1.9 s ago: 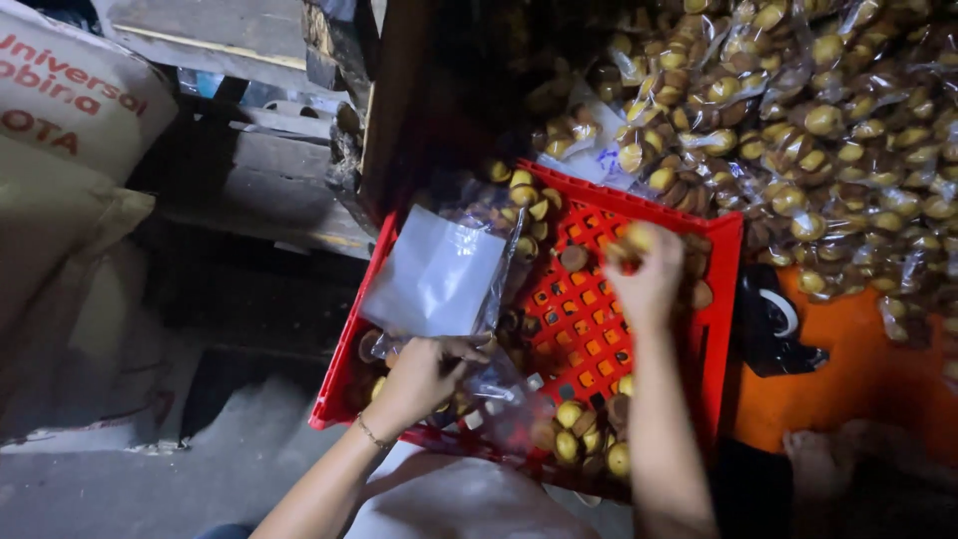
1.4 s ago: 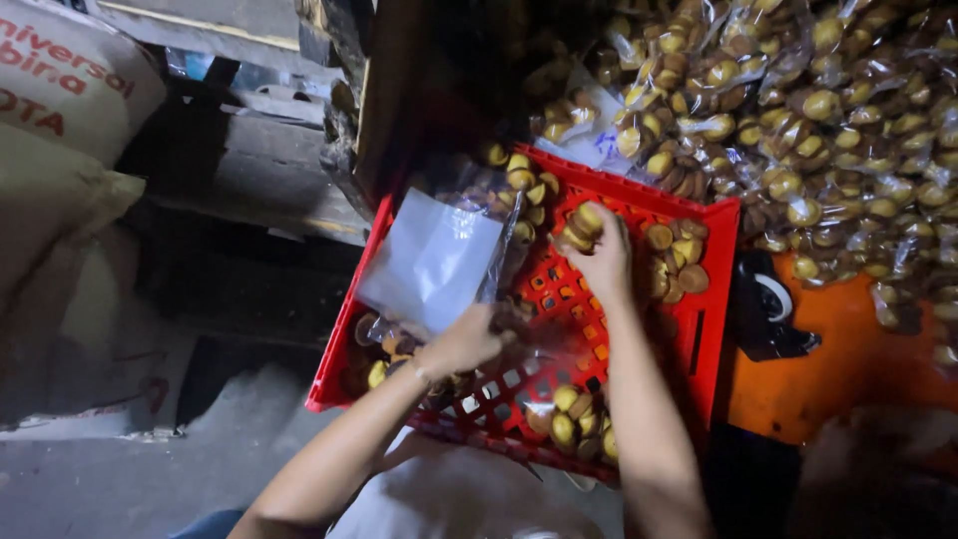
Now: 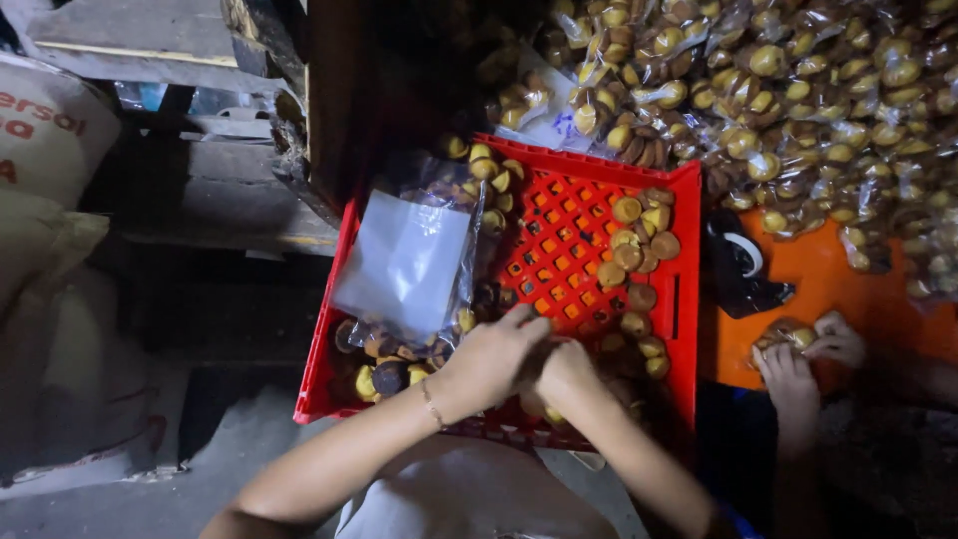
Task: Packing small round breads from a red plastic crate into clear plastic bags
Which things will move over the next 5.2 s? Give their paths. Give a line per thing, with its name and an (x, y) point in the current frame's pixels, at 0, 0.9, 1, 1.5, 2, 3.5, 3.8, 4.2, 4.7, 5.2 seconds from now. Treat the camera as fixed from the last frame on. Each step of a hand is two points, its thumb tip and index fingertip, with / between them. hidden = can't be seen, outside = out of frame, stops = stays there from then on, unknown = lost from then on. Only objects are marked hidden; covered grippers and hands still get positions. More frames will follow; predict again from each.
clear plastic bag: (542, 359) (534, 326) (532, 323) (521, 336) (533, 334) hidden hidden hidden hidden hidden
clear plastic bag: hidden hidden hidden hidden hidden (460, 378) (464, 375) (457, 373) (498, 381) (495, 357)
handful of small round breads: hidden (525, 327) (523, 325) (511, 341) (523, 337) hidden hidden hidden hidden hidden
handful of small round breads: hidden hidden hidden hidden hidden (631, 343) (627, 340) (648, 254) (521, 268) (500, 339)
left hand: (523, 377)/(542, 337) (524, 358)/(541, 309) (516, 358)/(541, 309) (504, 354)/(533, 306) (525, 347)/(544, 302) (421, 357)/(427, 352) (416, 352)/(432, 338) (427, 368)/(440, 356) (458, 364)/(483, 353) (500, 369)/(511, 330)
right hand: (534, 386)/(546, 390) (637, 331)/(626, 302) (628, 322)/(629, 302) (608, 349)/(616, 346) (549, 355)/(545, 321) (517, 376)/(504, 364) (630, 351)/(638, 331) (629, 254)/(660, 239) (508, 282)/(527, 252) (509, 362)/(492, 331)

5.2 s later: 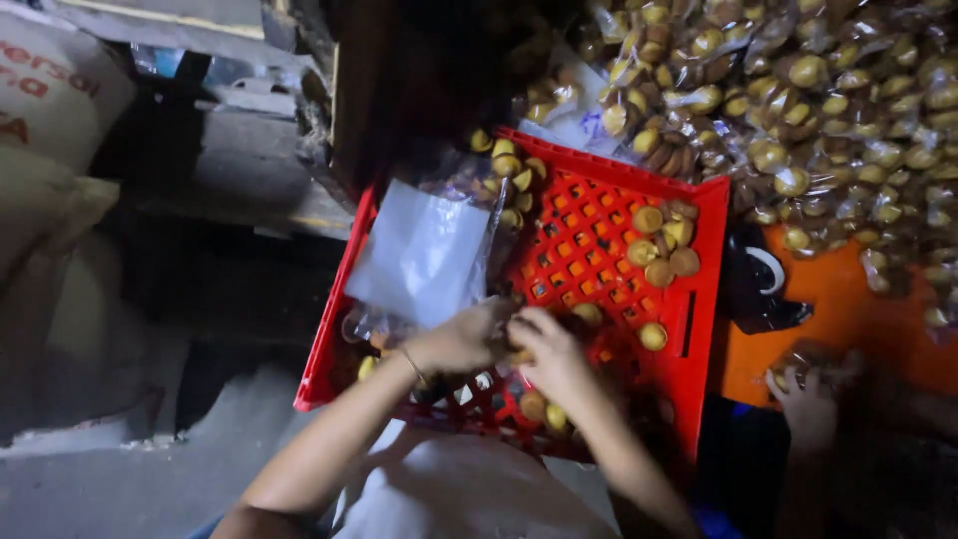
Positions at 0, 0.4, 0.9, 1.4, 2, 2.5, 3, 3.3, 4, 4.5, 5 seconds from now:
clear plastic bag: (509, 359) (564, 334) (576, 348) (597, 364) (566, 354) (485, 400) (401, 394) (403, 364) (496, 361) (584, 386) (752, 289)
handful of small round breads: (516, 341) (536, 345) (567, 350) (587, 360) (560, 355) (507, 359) (442, 363) (394, 367) (474, 369) (570, 382) (661, 343)
left hand: (516, 374)/(529, 334) (567, 352)/(550, 342) (548, 374)/(546, 336) (548, 350)/(565, 344) (522, 371)/(521, 367) (502, 427)/(526, 430) (404, 420)/(438, 368) (407, 398)/(446, 359) (464, 401)/(511, 353) (475, 345)/(496, 335) (481, 335)/(461, 326)
right hand: (521, 364)/(507, 331) (523, 348)/(536, 339) (550, 362)/(576, 295) (590, 344)/(606, 310) (538, 381)/(574, 314) (477, 374)/(446, 347) (468, 404)/(462, 390) (506, 353)/(523, 337) (569, 381)/(574, 368) (630, 386)/(618, 363) (695, 291)/(729, 273)

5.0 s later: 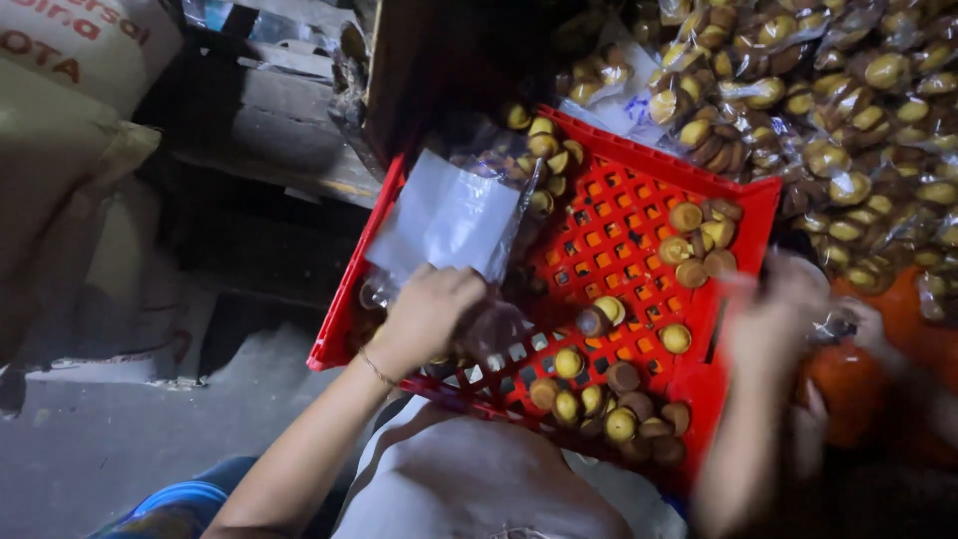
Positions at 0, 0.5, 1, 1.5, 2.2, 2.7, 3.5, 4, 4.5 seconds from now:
clear plastic bag: (793, 296) (804, 320) hidden hidden hidden hidden hidden hidden hidden
clear plastic bag: (491, 326) (496, 374) (464, 343) (456, 331) (491, 350) (507, 360) (499, 354) (547, 355) (564, 336)
handful of small round breads: (686, 343) (786, 314) hidden hidden hidden hidden hidden hidden hidden
handful of small round breads: hidden (675, 333) (674, 330) (595, 335) (620, 291) (641, 285) (536, 317) (536, 351) (543, 338)
left hand: (498, 314)/(478, 304) (472, 329)/(448, 338) (441, 317)/(452, 314) (442, 312)/(445, 307) (470, 330)/(465, 324) (471, 334)/(489, 336) (522, 344)/(544, 319) (525, 369)/(541, 344) (542, 358)/(556, 334)
right hand: (727, 295)/(767, 279) (538, 388)/(550, 387) (667, 335)/(687, 330) (581, 354)/(597, 330) (614, 319)/(621, 284) (621, 310)/(640, 272) (519, 331)/(538, 302) (567, 366)/(591, 351) (671, 327)/(679, 315)

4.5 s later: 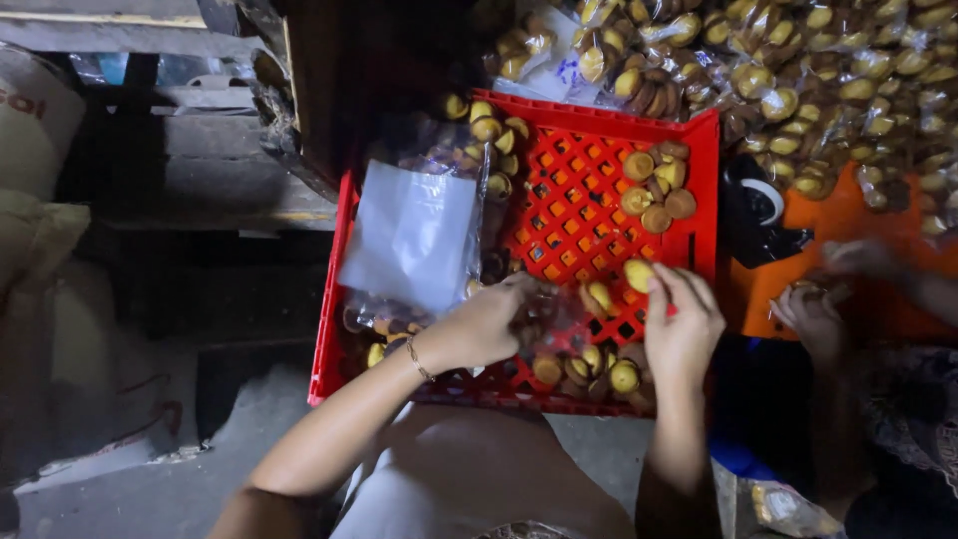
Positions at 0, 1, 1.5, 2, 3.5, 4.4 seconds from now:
clear plastic bag: (551, 319) (554, 322) (761, 305) (749, 250) hidden hidden
clear plastic bag: hidden hidden hidden (448, 285) (420, 292) (415, 296)
handful of small round breads: (531, 326) (548, 328) (743, 304) (738, 256) hidden hidden
left hand: (535, 344)/(542, 317) (555, 344)/(567, 298) (415, 319)/(419, 305) (435, 348)/(443, 292) (346, 278)/(370, 265) (344, 276)/(368, 270)
right hand: (647, 282)/(652, 269) (561, 339)/(555, 320) (792, 302)/(788, 290) (541, 274)/(540, 238) (566, 308)/(574, 269) (606, 382)/(627, 332)

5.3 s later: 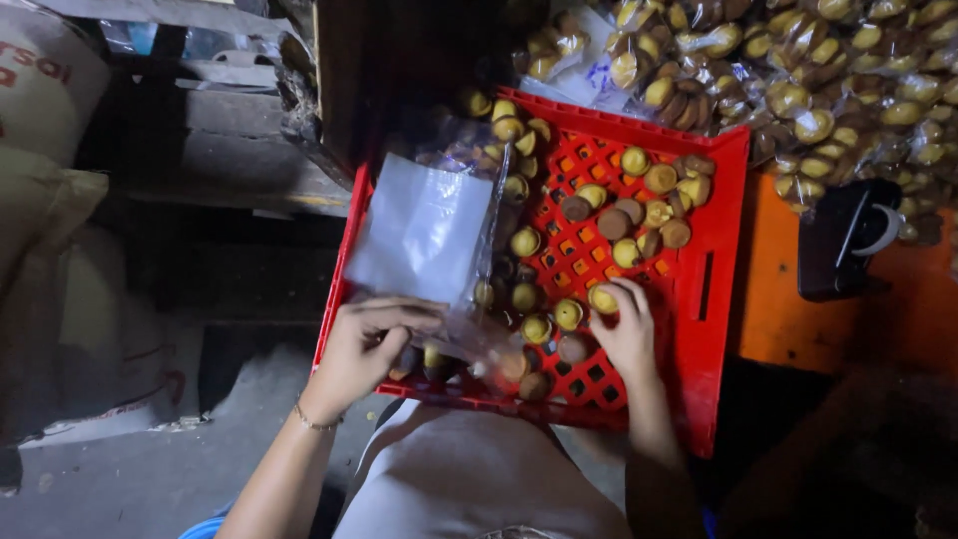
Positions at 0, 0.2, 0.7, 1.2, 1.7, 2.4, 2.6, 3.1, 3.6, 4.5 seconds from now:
clear plastic bag: (467, 344) (489, 360) (495, 359) (529, 363) (538, 362) (572, 364) (579, 354) (807, 266) (822, 266) (822, 266)
clear plastic bag: hidden hidden hidden hidden hidden hidden hidden hidden (457, 281) (500, 382)
handful of small round breads: (603, 298) (570, 313) (538, 318) (504, 324) (525, 332) (565, 348) (580, 354) (800, 265) stops
left hand: (402, 324)/(443, 322) (404, 336)/(444, 329) (449, 357)/(478, 323) (528, 394)/(561, 372) (506, 396)/(562, 342) (563, 379)/(599, 326) (552, 339)/(586, 336) (414, 276)/(415, 275) (457, 288)/(450, 280) (472, 359)/(473, 362)
right hand: (589, 313)/(598, 289) (562, 330)/(568, 303) (519, 370)/(529, 335) (518, 377)/(518, 355) (587, 354)/(597, 337) (565, 365)/(569, 356) (574, 362)/(591, 342) (847, 259)/(847, 260) (455, 320)/(468, 250) (527, 328)/(524, 351)

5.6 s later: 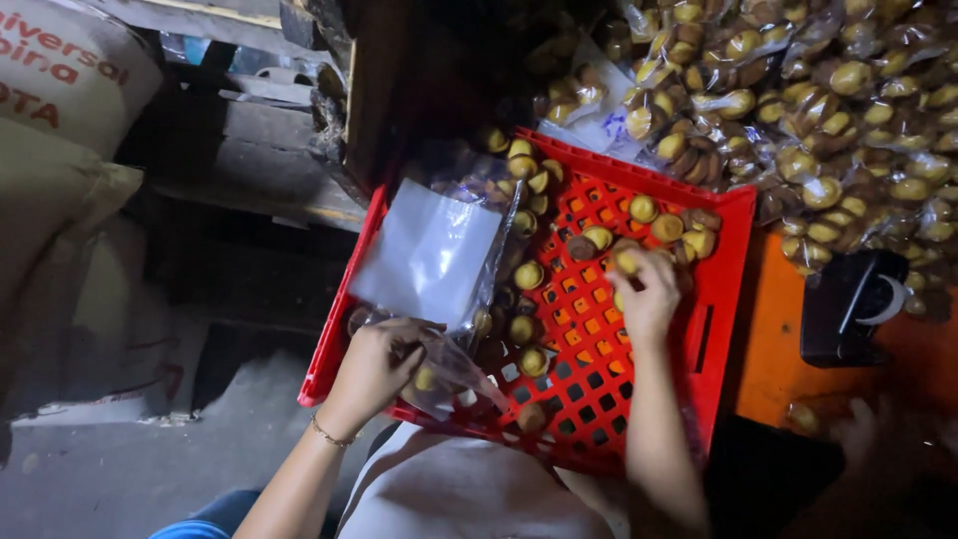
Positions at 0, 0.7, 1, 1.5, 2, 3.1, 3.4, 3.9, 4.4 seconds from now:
clear plastic bag: (454, 371) (451, 382) (459, 389) (460, 400) (495, 392) (477, 389) (507, 377) (480, 392) (495, 393)
handful of small round breads: (629, 262) (647, 263) (629, 235) (582, 245) (658, 234) (529, 325) (487, 339) (455, 384) (477, 387)
left hand: (426, 348)/(437, 341) (432, 350)/(437, 346) (443, 355)/(449, 359) (437, 361)/(459, 357) (466, 355)/(496, 344) (497, 381)/(509, 353) (511, 410)/(536, 399) (436, 409)/(474, 365) (455, 408)/(504, 359)
right hand: (615, 271)/(633, 252) (628, 270)/(660, 252) (616, 248)/(637, 221) (583, 252)/(566, 240) (613, 242)/(669, 216) (513, 358)/(533, 308) (512, 395)/(505, 375) (520, 335)/(529, 323) (529, 371)/(537, 346)

